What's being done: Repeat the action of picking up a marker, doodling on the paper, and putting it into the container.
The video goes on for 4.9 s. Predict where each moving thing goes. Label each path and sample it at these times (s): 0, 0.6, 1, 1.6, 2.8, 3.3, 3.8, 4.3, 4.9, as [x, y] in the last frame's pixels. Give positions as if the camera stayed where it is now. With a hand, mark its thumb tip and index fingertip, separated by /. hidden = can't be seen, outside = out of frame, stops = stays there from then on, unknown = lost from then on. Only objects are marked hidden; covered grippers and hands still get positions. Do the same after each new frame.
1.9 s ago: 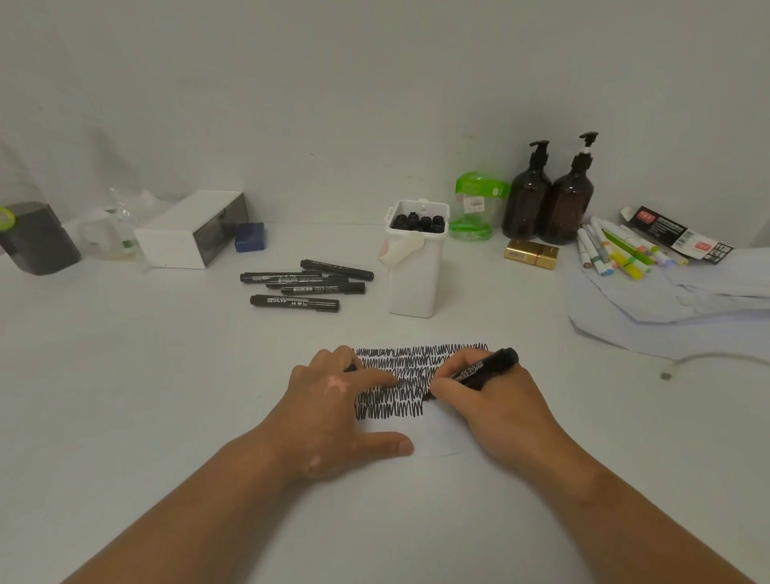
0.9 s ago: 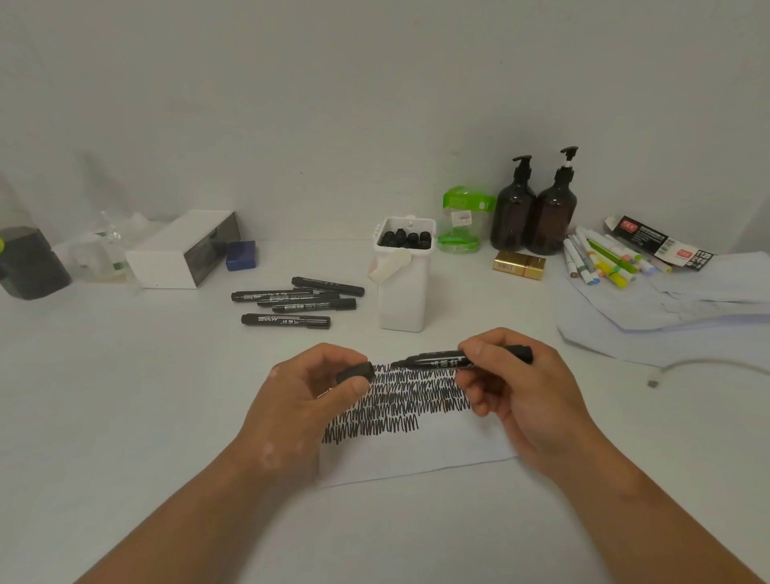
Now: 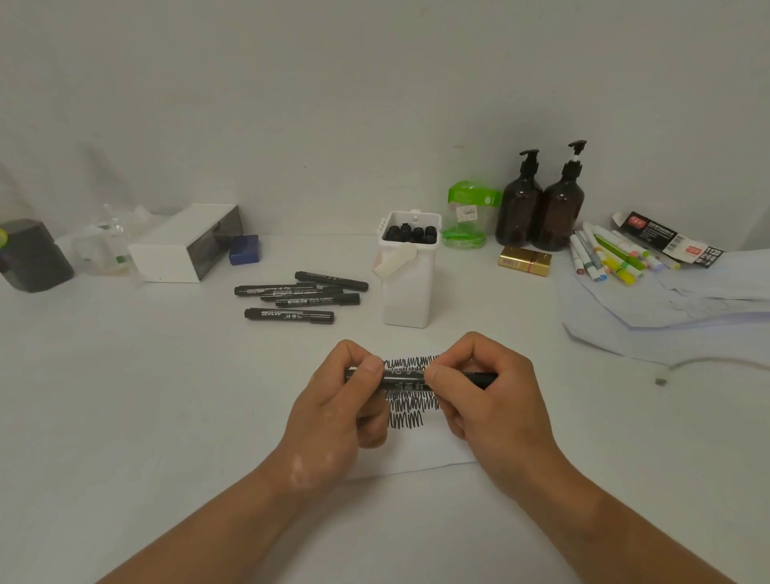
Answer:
black marker: [420, 380] [419, 379] [371, 343] [427, 366] [429, 221] [428, 231] [428, 231] hidden hidden
black marker: [289, 315] [289, 315] [289, 315] [289, 315] [289, 315] [289, 315] [289, 315] [294, 315] [331, 325]
left hand: [374, 362]/[364, 391] [381, 361]/[362, 388] [378, 362]/[392, 345] [377, 382]/[390, 373] [316, 342]/[322, 336] [317, 344]/[322, 338] [331, 349]/[335, 351] [283, 327]/[302, 303] [334, 307]/[333, 294]
right hand: [430, 369]/[437, 384] [427, 367]/[435, 382] [405, 391]/[413, 381] [450, 350]/[448, 359] [419, 212]/[435, 202] [443, 188]/[460, 218] [456, 363]/[457, 370] [455, 369]/[458, 376] [439, 379]/[440, 382]

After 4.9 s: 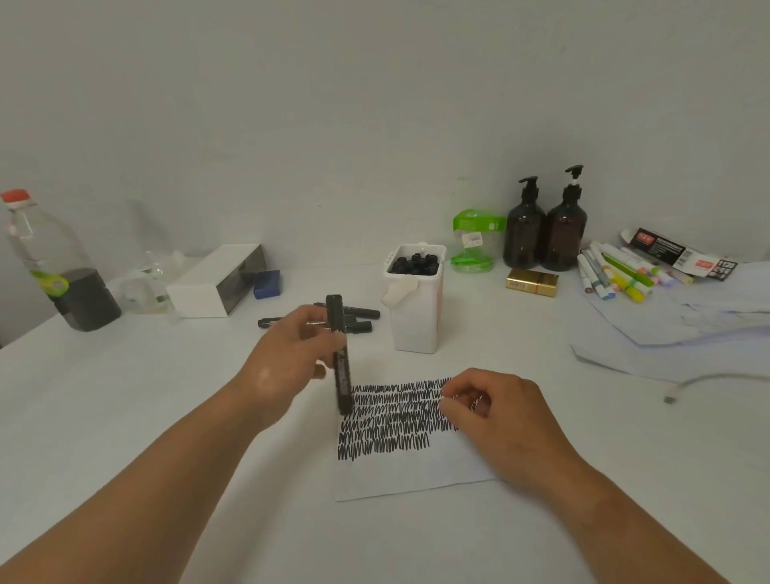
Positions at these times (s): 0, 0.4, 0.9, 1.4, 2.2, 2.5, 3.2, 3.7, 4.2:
black marker: [340, 354] [399, 399] [414, 410] [421, 407] [462, 402] [457, 406] [458, 407] [463, 406] [496, 365]
left hand: [343, 338]/[342, 325] [384, 403]/[377, 387] [418, 417]/[414, 430] [422, 420]/[418, 429] [421, 466]/[403, 400] [420, 465]/[402, 400] [421, 465]/[403, 401] [422, 467]/[402, 400] [352, 392]/[345, 357]
right hand: [442, 402]/[443, 405] [415, 425]/[419, 399] [407, 413]/[415, 409] [411, 405]/[418, 415] [425, 413]/[431, 409] [422, 416]/[426, 411] [425, 418]/[429, 416] [432, 417]/[436, 417] [466, 368]/[470, 364]

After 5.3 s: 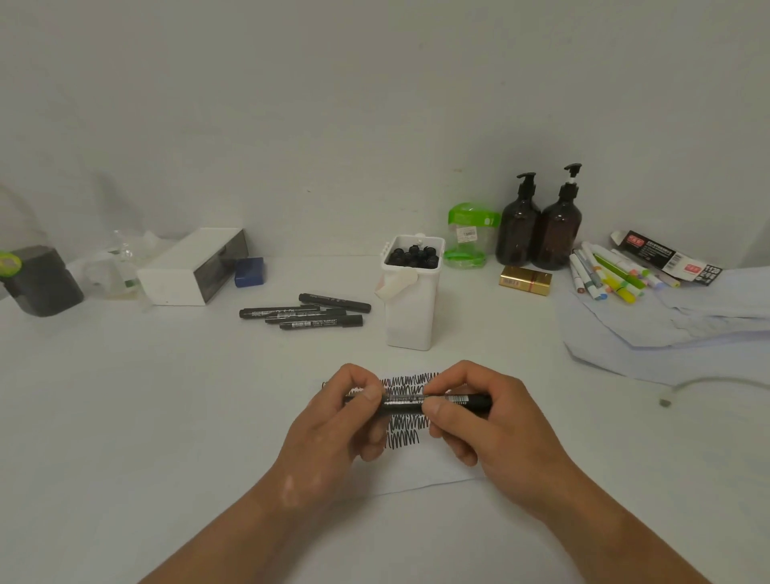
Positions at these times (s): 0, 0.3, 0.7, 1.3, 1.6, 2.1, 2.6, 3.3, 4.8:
black marker: [419, 403] [415, 398] [414, 398] [382, 382] [409, 397] [501, 224] [436, 231] [431, 250] hidden
left hand: [379, 389]/[376, 406] [372, 379]/[367, 408] [383, 396]/[371, 401] [380, 391]/[391, 381] [387, 407]/[397, 396] [315, 366]/[318, 353] [320, 365]/[322, 355] [320, 366]/[324, 359] [338, 321]/[333, 318]
right hand: [429, 402]/[428, 400] [423, 394]/[436, 401] [429, 394]/[436, 401] [422, 402]/[416, 390] [434, 380]/[429, 383] [533, 200]/[527, 208] [434, 200]/[440, 205] [432, 217]/[442, 243] [446, 396]/[449, 397]

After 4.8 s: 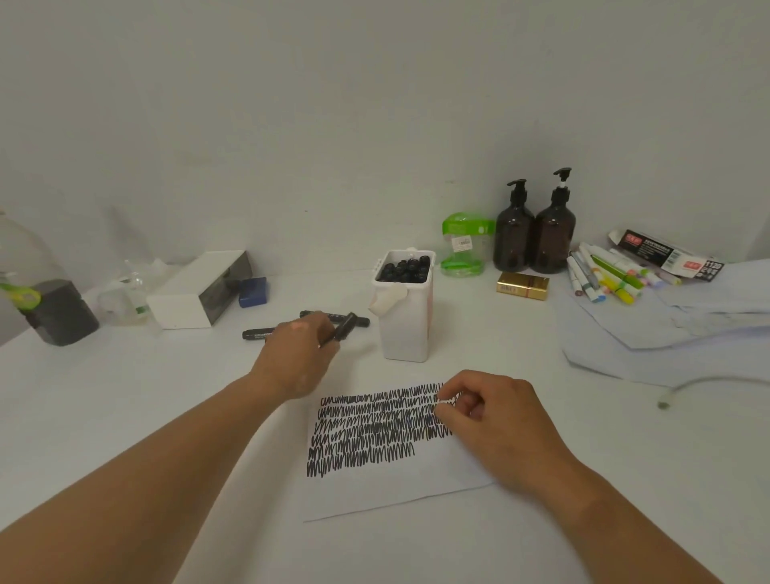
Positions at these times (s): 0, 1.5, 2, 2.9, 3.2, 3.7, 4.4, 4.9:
black marker: [330, 337] [431, 403] [452, 415] [457, 417] [462, 413] [486, 375] [416, 407] [395, 409]
left hand: [335, 338]/[330, 335] [421, 450]/[409, 404] [406, 471]/[394, 411] [406, 470]/[393, 412] [406, 471]/[391, 411] [336, 411]/[341, 372] [371, 427]/[378, 410] [353, 393]/[352, 421]
right hand: [439, 408]/[441, 409] [418, 401]/[425, 405] [426, 426]/[421, 420] [431, 429]/[427, 426] [435, 424]/[436, 427] [460, 374]/[461, 373] [430, 396]/[423, 400] [405, 406]/[410, 414]

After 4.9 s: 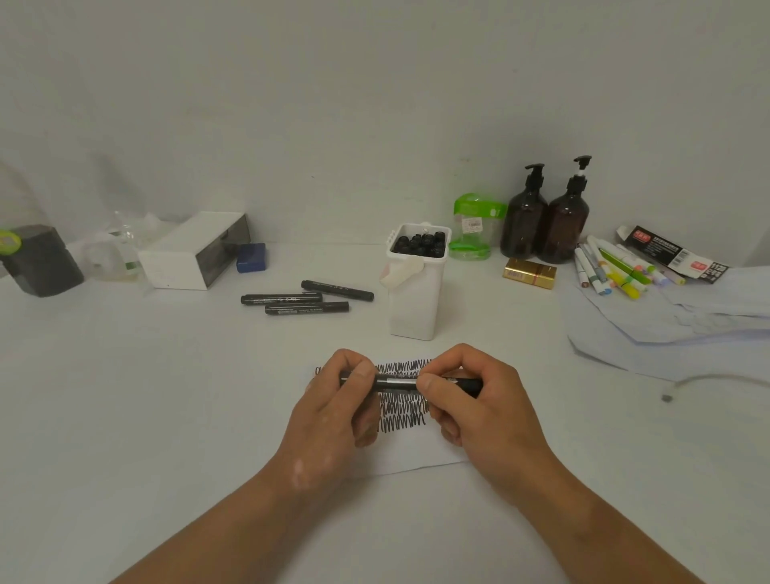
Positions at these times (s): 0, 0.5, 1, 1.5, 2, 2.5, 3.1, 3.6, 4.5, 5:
black marker: [410, 383] [408, 382] [372, 359] [399, 382] [536, 299] [444, 184] [433, 232] [437, 237] hidden hidden
left hand: [367, 363]/[364, 392] [378, 375]/[368, 387] [374, 370]/[380, 349] [399, 393]/[411, 374] [326, 345]/[331, 353] [319, 348]/[323, 345] [328, 348]/[330, 346] [328, 349]/[331, 349] [300, 318]/[307, 306] [309, 312]/[315, 309]
right hand: [422, 380]/[427, 388] [422, 381]/[429, 388] [402, 401]/[402, 385] [418, 386]/[408, 361] [580, 287]/[575, 285] [450, 155]/[460, 144] [431, 214]/[438, 209] [439, 204]/[445, 227] [453, 382]/[456, 390] [452, 383]/[453, 390]

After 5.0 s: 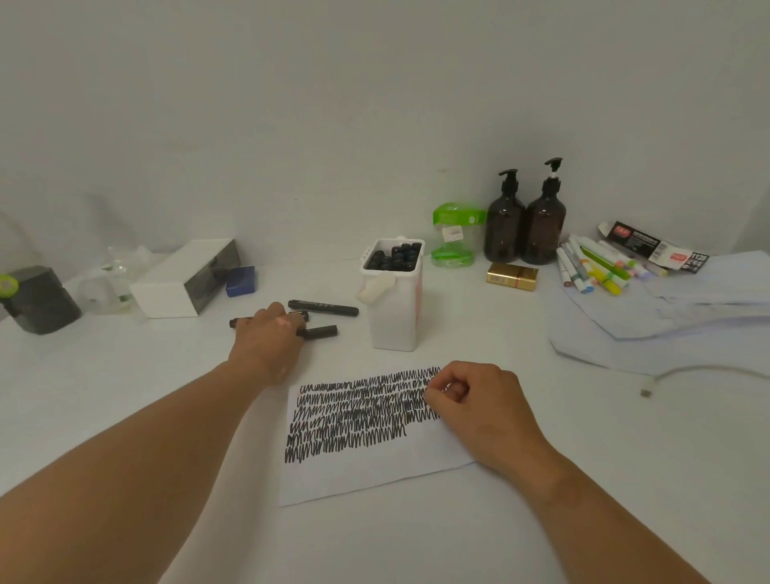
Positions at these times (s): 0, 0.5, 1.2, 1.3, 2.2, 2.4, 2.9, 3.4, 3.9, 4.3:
black marker: [297, 334] [333, 352] [376, 402] [378, 404] [389, 404] [403, 394] [440, 395] [439, 402] [444, 396] [462, 380]
left hand: [295, 332]/[302, 327] [331, 349]/[337, 351] [357, 418]/[368, 394] [370, 413]/[388, 395] [385, 414]/[383, 424] [404, 432]/[395, 407] [390, 463]/[377, 399] [388, 464]/[375, 399] [388, 465]/[374, 399] [375, 434]/[366, 370]
right hand: [430, 393]/[431, 400] [407, 395]/[409, 398] [392, 401]/[394, 394] [385, 406]/[383, 397] [375, 400]/[385, 409] [390, 388]/[400, 395] [409, 405]/[411, 401] [411, 417]/[409, 412] [416, 411]/[416, 408] [429, 393]/[432, 388]

